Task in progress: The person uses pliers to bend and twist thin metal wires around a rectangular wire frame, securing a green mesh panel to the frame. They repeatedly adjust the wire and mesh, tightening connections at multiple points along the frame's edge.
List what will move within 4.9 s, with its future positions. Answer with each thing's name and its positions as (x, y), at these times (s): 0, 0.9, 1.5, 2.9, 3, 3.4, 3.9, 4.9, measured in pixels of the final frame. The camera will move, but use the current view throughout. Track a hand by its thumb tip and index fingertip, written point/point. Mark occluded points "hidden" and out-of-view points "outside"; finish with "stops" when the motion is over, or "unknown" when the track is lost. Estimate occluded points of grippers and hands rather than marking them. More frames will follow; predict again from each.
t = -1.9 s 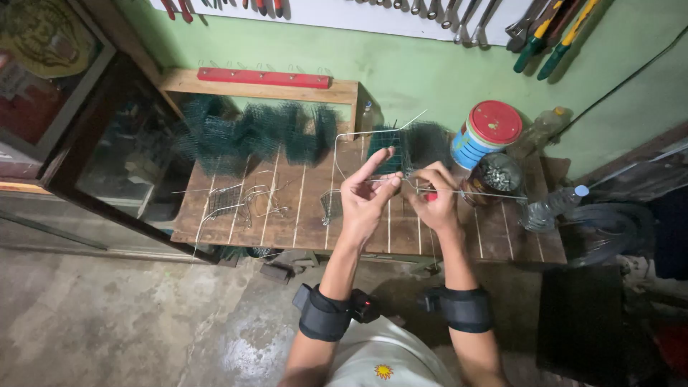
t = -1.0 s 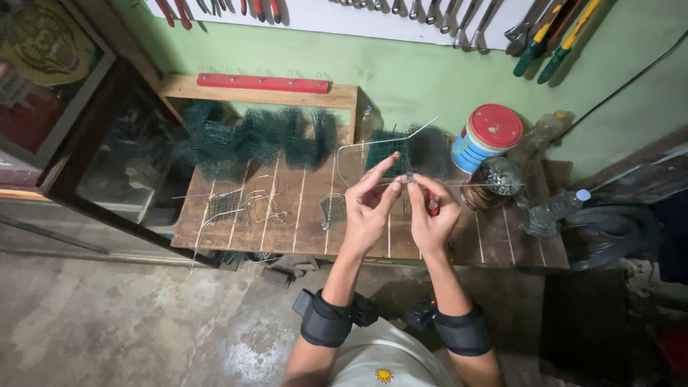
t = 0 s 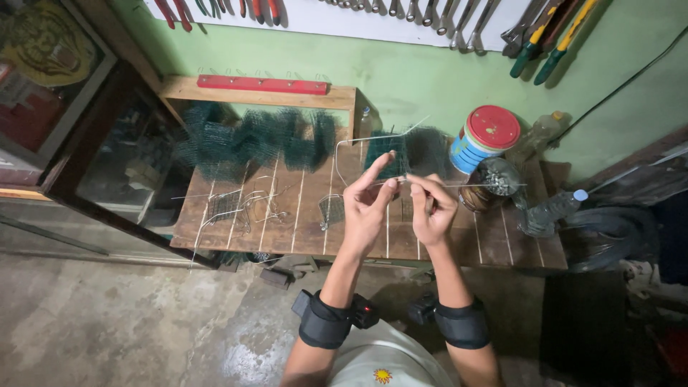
bent wire frame with mesh panel: (387, 160) (390, 164) (388, 166) (375, 164) (375, 164) (378, 163) (377, 160) (371, 160)
red-handled pliers: (431, 203) (431, 213) (428, 205) (419, 174) (420, 173) (420, 173) (414, 185) (401, 195)
left hand: (393, 182)/(387, 155) (403, 192)/(388, 156) (399, 190)/(392, 159) (383, 190)/(364, 150) (383, 190)/(365, 150) (386, 189)/(370, 148) (387, 185)/(359, 150) (381, 181)/(351, 148)
right hand: (414, 186)/(410, 177) (418, 192)/(415, 185) (410, 190)/(410, 187) (394, 193)/(415, 170) (395, 194)/(414, 171) (397, 189)/(416, 169) (396, 186)/(408, 182) (394, 192)/(393, 189)

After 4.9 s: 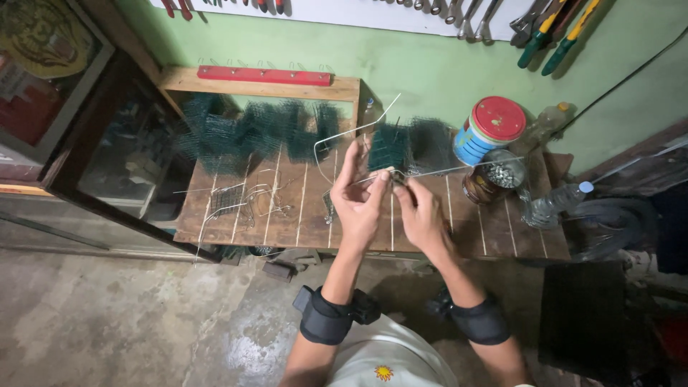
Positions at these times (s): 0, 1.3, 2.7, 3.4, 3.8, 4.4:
bent wire frame with mesh panel: (374, 153) (391, 163) (351, 137) (359, 172) (356, 176) (366, 163)
red-handled pliers: (404, 188) (434, 169) (395, 171) (402, 163) (395, 168) (404, 162)
left hand: (384, 174)/(354, 140) (395, 185)/(381, 147) (360, 158)/(331, 117) (335, 158)/(335, 136) (336, 156)/(349, 152) (343, 139)/(356, 132)
right hand: (397, 185)/(396, 182) (412, 191)/(434, 174) (378, 163)/(374, 151) (388, 154)/(381, 161) (375, 161)/(369, 160) (384, 159)/(380, 151)

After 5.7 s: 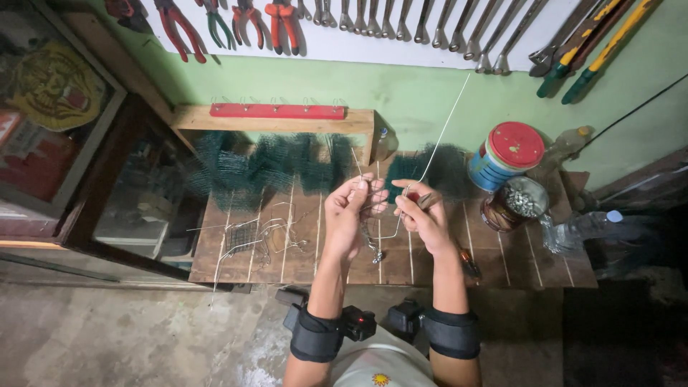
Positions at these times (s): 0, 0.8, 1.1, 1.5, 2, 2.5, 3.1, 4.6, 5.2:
bent wire frame with mesh panel: (386, 206) (387, 208) (390, 210) (390, 211) (389, 214) (389, 214) (394, 215) (396, 211) (399, 193)
red-handled pliers: (417, 200) (420, 201) (422, 203) (421, 204) (421, 206) (420, 206) (430, 212) (433, 211) (437, 215)
left hand: (362, 182)/(373, 175) (365, 183)/(376, 175) (371, 185)/(381, 179) (370, 186)/(380, 178) (369, 189)/(380, 181) (369, 189)/(380, 181) (376, 195)/(385, 184) (373, 198)/(375, 181) (373, 200)/(367, 171)
right hand: (400, 199)/(395, 184) (403, 201)/(398, 188) (406, 204)/(405, 192) (406, 203)/(403, 189) (406, 207)/(402, 198) (404, 208)/(401, 199) (414, 209)/(412, 195) (417, 202)/(415, 187) (429, 196)/(431, 191)

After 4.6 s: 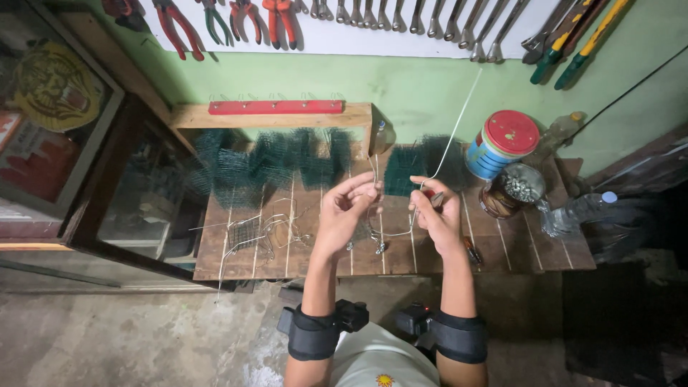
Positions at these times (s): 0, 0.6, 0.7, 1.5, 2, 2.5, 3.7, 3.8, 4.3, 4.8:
bent wire frame with mesh panel: (394, 204) (397, 185) (395, 182) (402, 172) (397, 169) (405, 182) (401, 167) (400, 167) (396, 159) (391, 155)
red-handled pliers: (432, 202) (436, 206) (436, 205) (437, 207) (398, 210) (404, 203) (400, 199) (400, 200) (397, 205) (395, 207)
left hand: (372, 191)/(373, 174) (371, 194)/(365, 165) (364, 186)/(357, 162) (380, 202)/(380, 181) (371, 201)/(368, 174) (375, 205)/(380, 184) (377, 200)/(373, 175) (377, 200)/(372, 175) (379, 198)/(371, 174) (378, 195)/(368, 174)
right hand: (415, 194)/(413, 179) (427, 187)/(429, 182) (428, 187)/(425, 184) (429, 189)/(424, 189) (386, 206)/(390, 198) (380, 208)/(390, 193) (384, 202)/(395, 195) (383, 202)/(395, 199) (388, 199)/(392, 197) (388, 200)/(381, 189)

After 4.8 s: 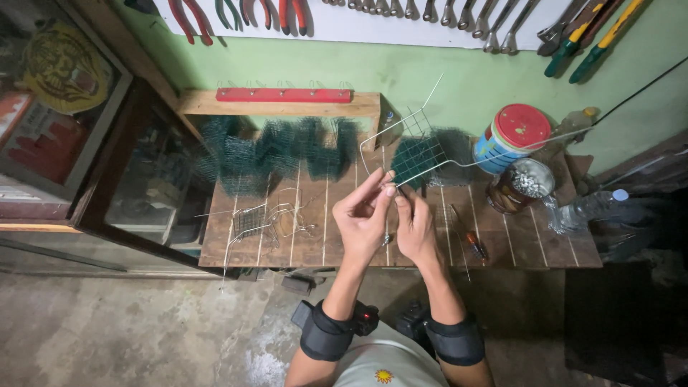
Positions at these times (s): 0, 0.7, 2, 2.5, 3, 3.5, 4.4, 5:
bent wire frame with mesh panel: (404, 149) (405, 153) (406, 158) (392, 148) (405, 162) (404, 160) (396, 164) (391, 165)
red-handled pliers: (406, 203) (408, 205) (406, 208) (414, 207) (452, 204) (448, 206) (436, 210) (432, 212)
right hand: (400, 196)/(392, 184) (403, 197)/(398, 195) (401, 201)/(393, 197) (395, 203)/(406, 213) (450, 188)/(440, 186) (437, 190)/(428, 192) (424, 194)/(413, 196) (419, 197)/(409, 197)

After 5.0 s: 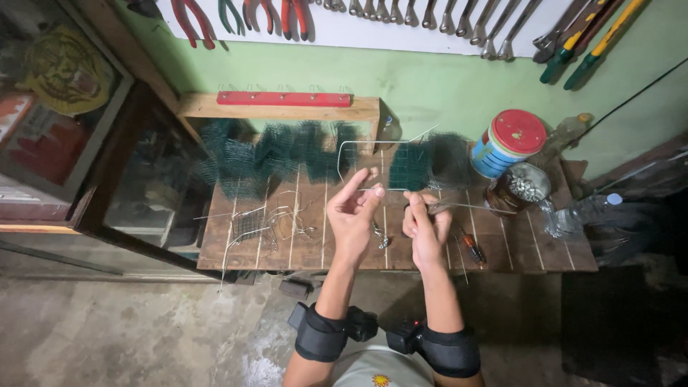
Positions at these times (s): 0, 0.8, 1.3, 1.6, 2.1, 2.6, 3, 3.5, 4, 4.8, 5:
bent wire frame with mesh panel: (387, 166) (378, 163) (383, 167) (387, 167) (401, 179) (398, 177) (398, 179) (394, 168) (395, 176) (398, 169) (397, 168)
red-handled pliers: (428, 212) (420, 213) (399, 214) (398, 213) (399, 212) (413, 197) (415, 189) (412, 197) (398, 207) (423, 180) (422, 181)
left hand: (380, 193)/(367, 169) (374, 191)/(366, 167) (383, 195)/(376, 171) (385, 196)/(380, 172) (386, 196)/(390, 182) (389, 207)/(387, 176) (390, 207)/(388, 178) (390, 199)/(382, 169) (380, 200)/(383, 180) (385, 197)/(382, 165) (385, 196)/(381, 165)
right hand: (415, 197)/(405, 197) (412, 204)/(397, 205) (398, 205)/(387, 201) (397, 205)/(383, 211) (400, 206)/(389, 220) (399, 209)/(407, 184) (397, 210)/(407, 184) (398, 198)/(406, 193) (395, 201)/(380, 208) (401, 200)/(412, 174) (397, 198)/(415, 178)

